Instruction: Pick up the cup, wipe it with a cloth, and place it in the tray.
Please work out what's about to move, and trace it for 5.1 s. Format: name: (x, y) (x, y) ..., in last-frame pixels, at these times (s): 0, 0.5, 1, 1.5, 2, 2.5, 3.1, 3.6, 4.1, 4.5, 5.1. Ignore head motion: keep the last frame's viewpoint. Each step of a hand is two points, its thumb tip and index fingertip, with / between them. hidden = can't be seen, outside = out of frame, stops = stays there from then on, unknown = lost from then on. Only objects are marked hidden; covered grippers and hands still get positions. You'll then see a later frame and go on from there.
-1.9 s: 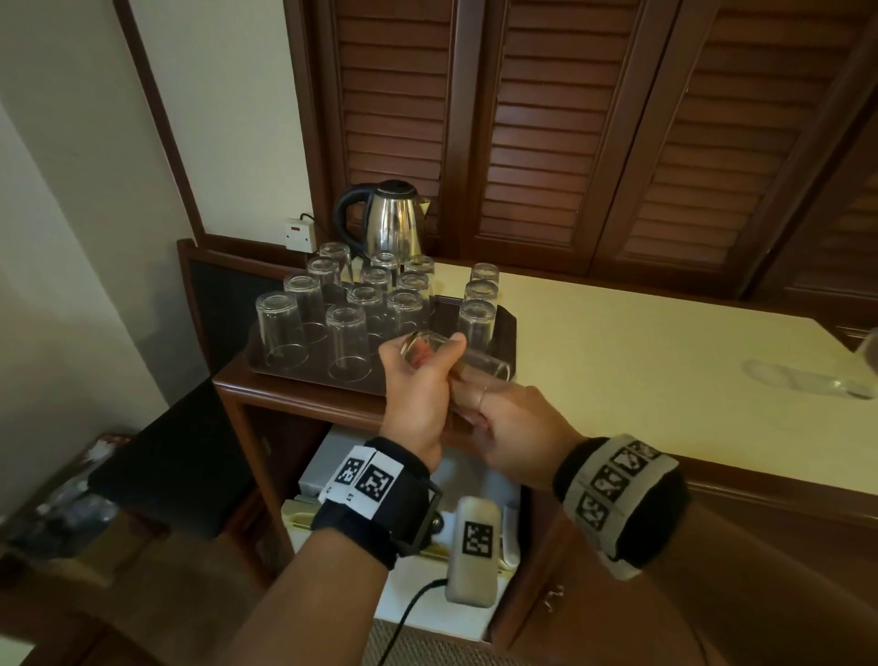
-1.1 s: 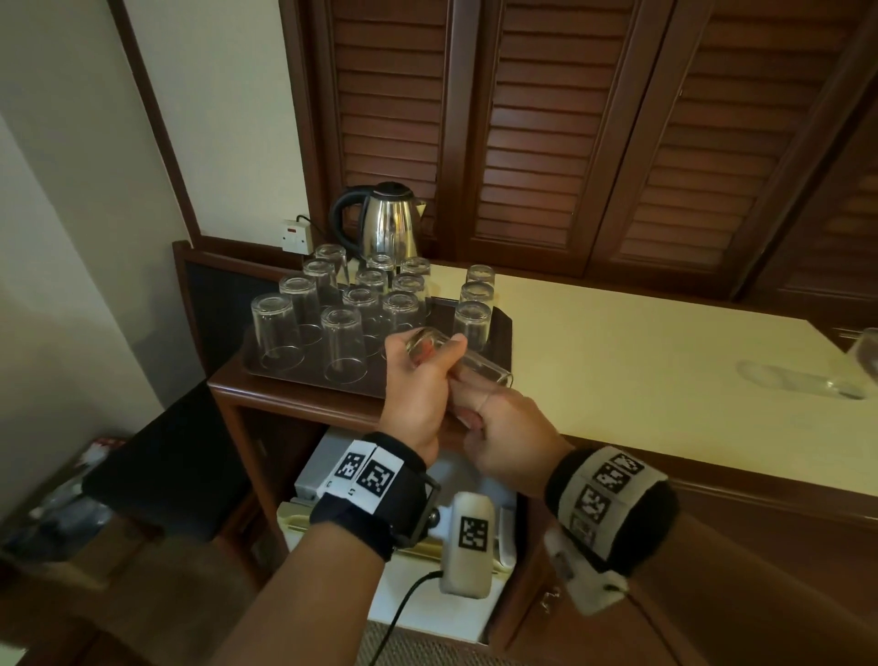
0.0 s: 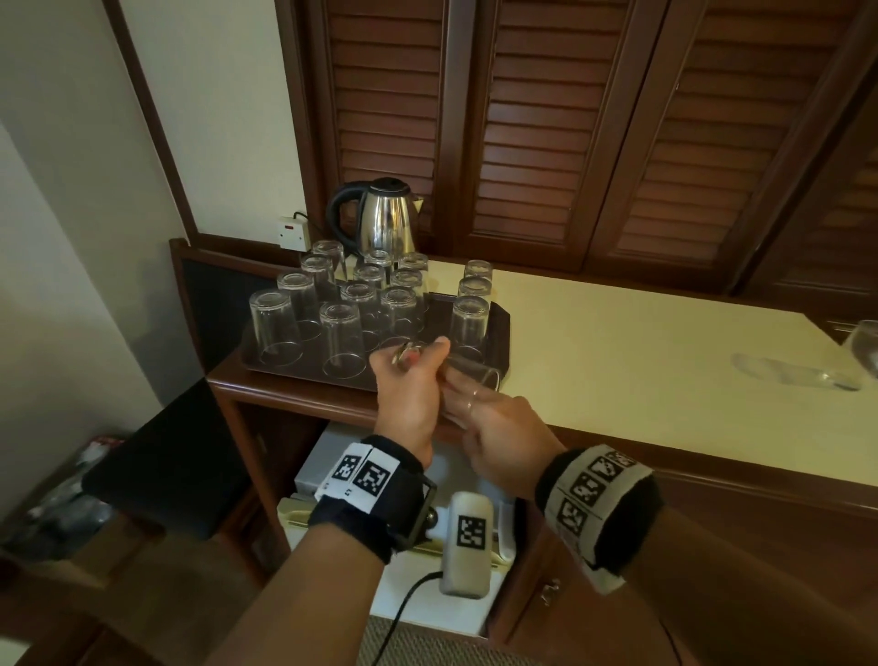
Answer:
clear drinking glass: (447, 372) (453, 365) (463, 358) (457, 356) (453, 361) (443, 352) (447, 353) (447, 356) (425, 352) (411, 349) (393, 346)
left hand: (448, 334)/(417, 343) (454, 340)/(430, 342) (466, 327)/(436, 330) (450, 321)/(427, 322) (435, 328)/(424, 335) (431, 326)/(414, 326) (441, 325)/(418, 337) (438, 331)/(452, 356) unknown
right hand: (462, 427)/(407, 383) (451, 424)/(417, 361) (466, 413)/(439, 349) (468, 413)/(412, 361) (455, 420)/(408, 362) (438, 418)/(414, 340) (458, 409)/(403, 360) (449, 405)/(429, 345) unknown

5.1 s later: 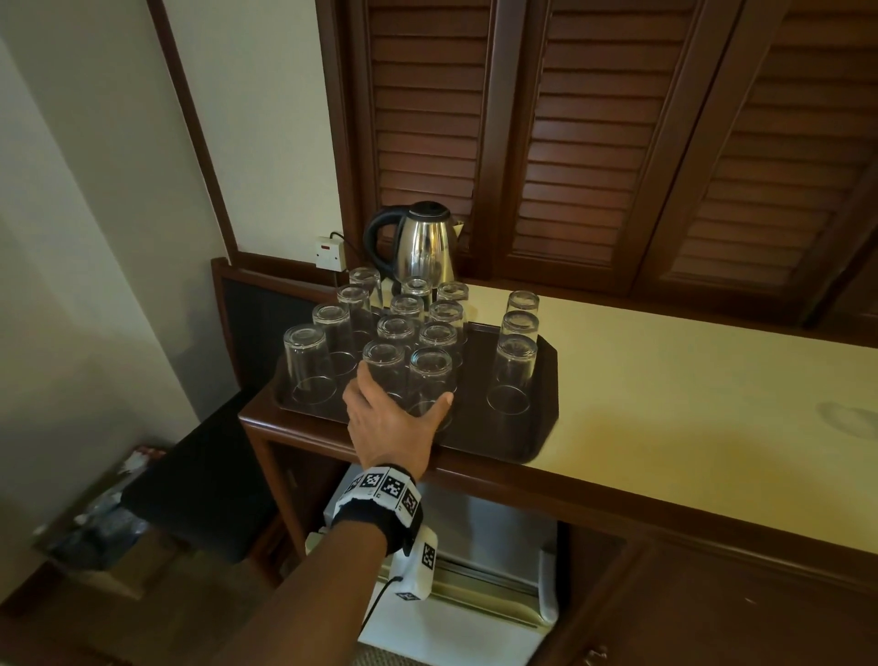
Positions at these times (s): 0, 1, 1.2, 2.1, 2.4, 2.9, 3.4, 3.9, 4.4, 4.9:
clear drinking glass: outside outside outside (835, 443) (764, 457) (626, 431) (644, 371) (729, 365) (771, 391) (790, 402)
red cloth: hidden hidden hidden hidden (825, 395) (657, 420) (733, 397) (809, 365) (846, 376) (856, 377)

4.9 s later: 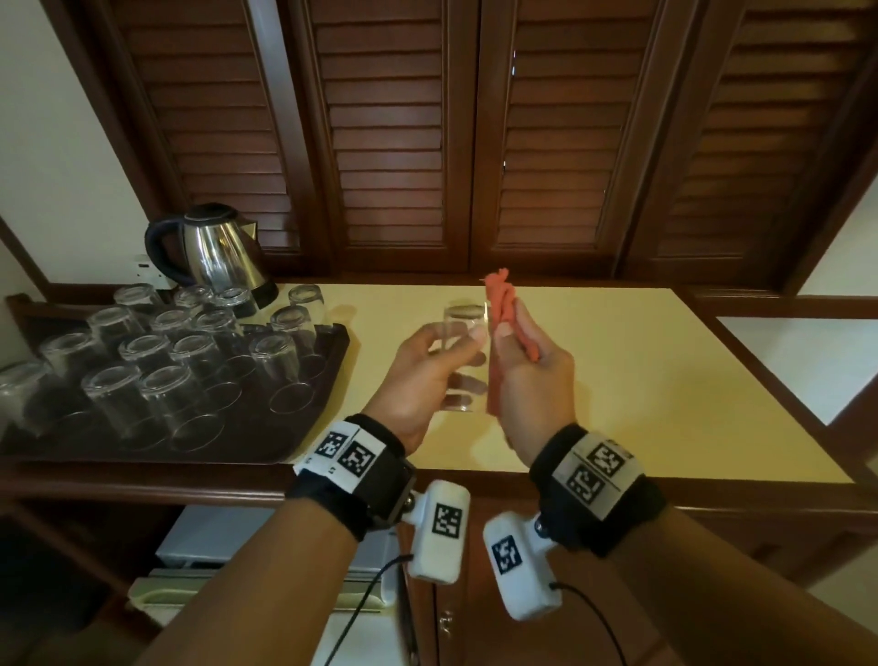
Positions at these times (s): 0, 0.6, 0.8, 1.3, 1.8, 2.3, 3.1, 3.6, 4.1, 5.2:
clear drinking glass: (465, 357) (421, 345) (445, 353) (456, 364) (468, 374) (458, 370) (462, 372) (457, 367) (446, 367) (459, 372)
red cloth: (501, 325) (466, 348) (486, 335) (491, 336) (502, 344) (494, 341) (499, 347) (492, 359) (483, 366) (492, 363)
left hand: (468, 319)/(470, 330) (436, 303)/(455, 323) (453, 309)/(460, 323) (463, 326)/(459, 334) (475, 330)/(480, 342) (466, 331)/(468, 340) (471, 333)/(470, 342) (463, 325)/(471, 340) (456, 325)/(466, 343) (468, 333)/(461, 339)
right hand: (494, 327)/(503, 288) (463, 353)/(471, 309) (480, 337)/(479, 295) (487, 338)/(489, 299) (498, 344)/(498, 307) (491, 344)/(490, 307) (489, 345)/(490, 310) (492, 354)/(496, 317) (486, 352)/(483, 317) (489, 358)/(486, 323)

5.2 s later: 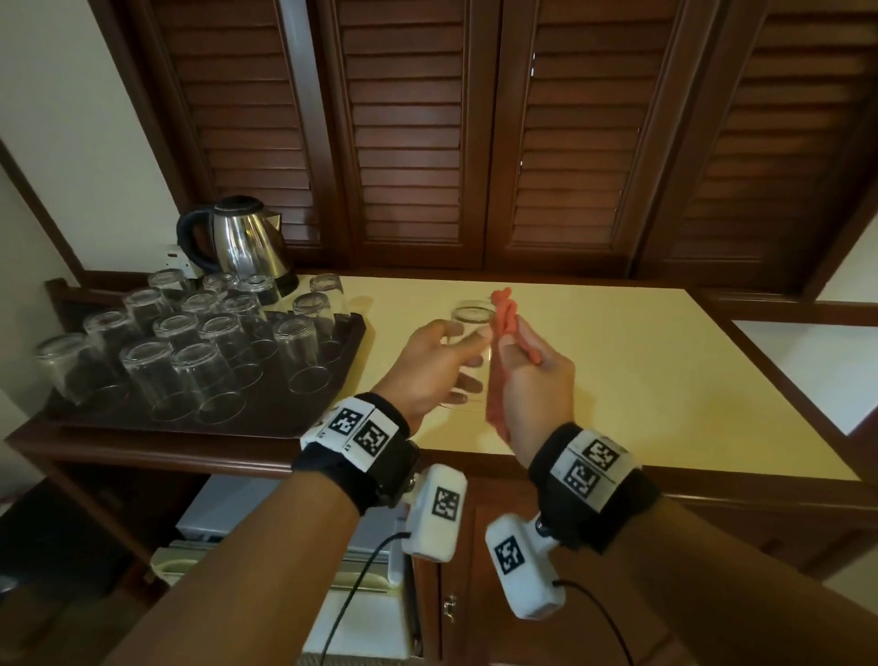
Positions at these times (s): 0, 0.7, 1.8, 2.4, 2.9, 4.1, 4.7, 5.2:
clear drinking glass: (471, 354) (441, 340) (451, 358) (451, 352) (451, 354) (437, 362) (427, 358) (425, 360)
red cloth: (502, 346) (473, 343) (484, 330) (486, 323) (484, 314) (444, 333) (442, 339) (434, 341)
left hand: (480, 316)/(473, 323) (448, 297)/(462, 314) (450, 315)/(460, 329) (454, 316)/(459, 324) (468, 324)/(457, 327) (464, 372)/(438, 323) (449, 368)/(430, 319) (451, 369)/(432, 320)
right hand: (500, 341)/(498, 308) (479, 335)/(482, 300) (482, 330)/(483, 296) (479, 326)/(483, 291) (489, 305)/(483, 274) (475, 354)/(445, 334) (472, 357)/(444, 336) (468, 369)/(440, 344)

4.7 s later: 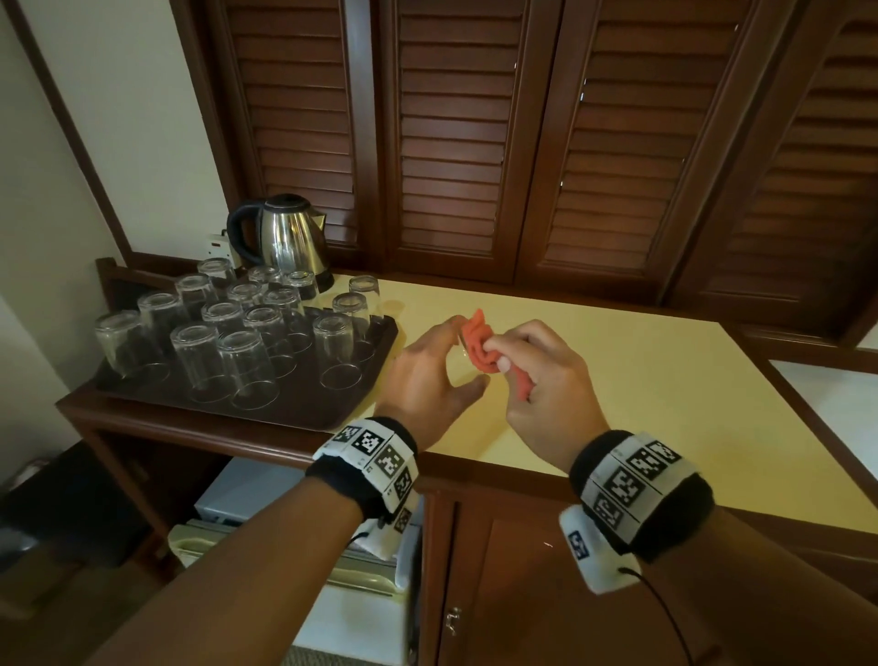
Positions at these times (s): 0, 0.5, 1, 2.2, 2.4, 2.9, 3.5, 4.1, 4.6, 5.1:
clear drinking glass: (465, 367) (462, 368) (477, 375) (494, 376) (486, 374) (422, 358) (452, 376) (428, 363) (365, 363) (291, 383)
red cloth: (484, 349) (476, 351) (485, 346) (508, 346) (499, 351) (506, 359) (465, 413) (444, 394) (375, 390) (291, 436)
left hand: (486, 378)/(471, 329) (487, 380)/(472, 330) (504, 385)/(483, 332) (514, 397)/(492, 343) (512, 393)/(486, 342) (401, 326)/(403, 335) (436, 348)/(423, 358) (421, 336)/(402, 342) (353, 328)/(333, 339) (279, 348)/(264, 350)
right hand: (512, 369)/(487, 347) (507, 381)/(482, 353) (516, 377)/(491, 351) (533, 365)/(507, 346) (522, 365)/(497, 351) (510, 371)/(493, 348) (469, 439)/(420, 371) (437, 427)/(404, 360) (371, 420)/(329, 357) (285, 455)/(220, 394)

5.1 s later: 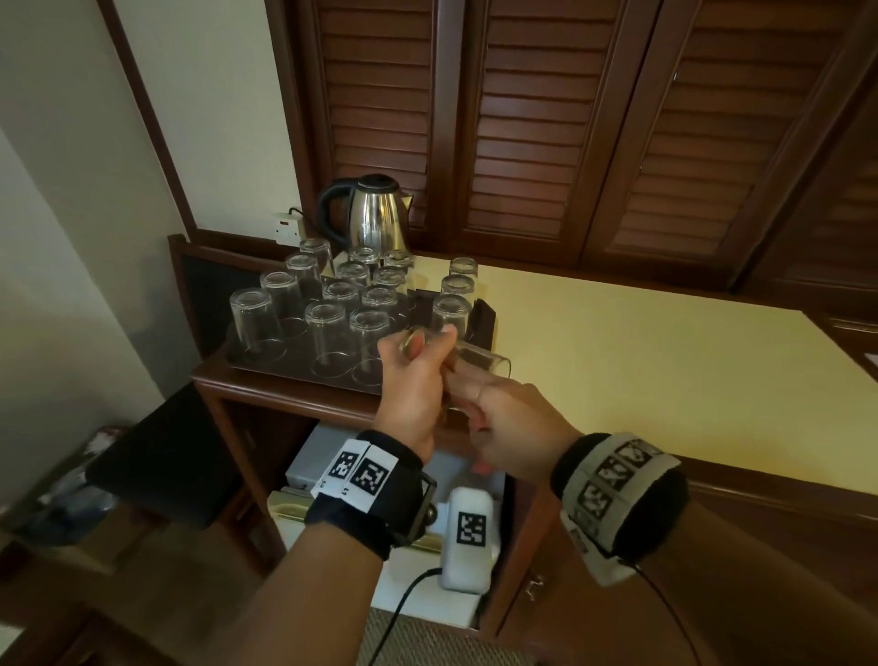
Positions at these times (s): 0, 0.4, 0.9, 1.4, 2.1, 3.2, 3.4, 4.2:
clear drinking glass: (457, 361) (434, 374) (424, 382) (440, 389) (429, 381) (444, 388) (452, 394) (443, 388)
red cloth: (473, 411) (450, 430) (439, 414) (452, 417) (450, 418) (462, 426) (476, 448) (465, 447)
left hand: (450, 328)/(425, 329) (425, 339)/(403, 339) (420, 359)/(394, 351) (431, 355)/(410, 354) (426, 357)/(397, 356) (454, 369)/(414, 350) (457, 358)/(420, 361) (439, 348)/(414, 352)
right hand: (463, 428)/(409, 369) (438, 453)/(383, 384) (424, 456)/(380, 387) (438, 458)/(401, 386) (435, 456)/(398, 380) (440, 469)/(406, 410) (467, 472)/(405, 412) (464, 464)/(396, 398)

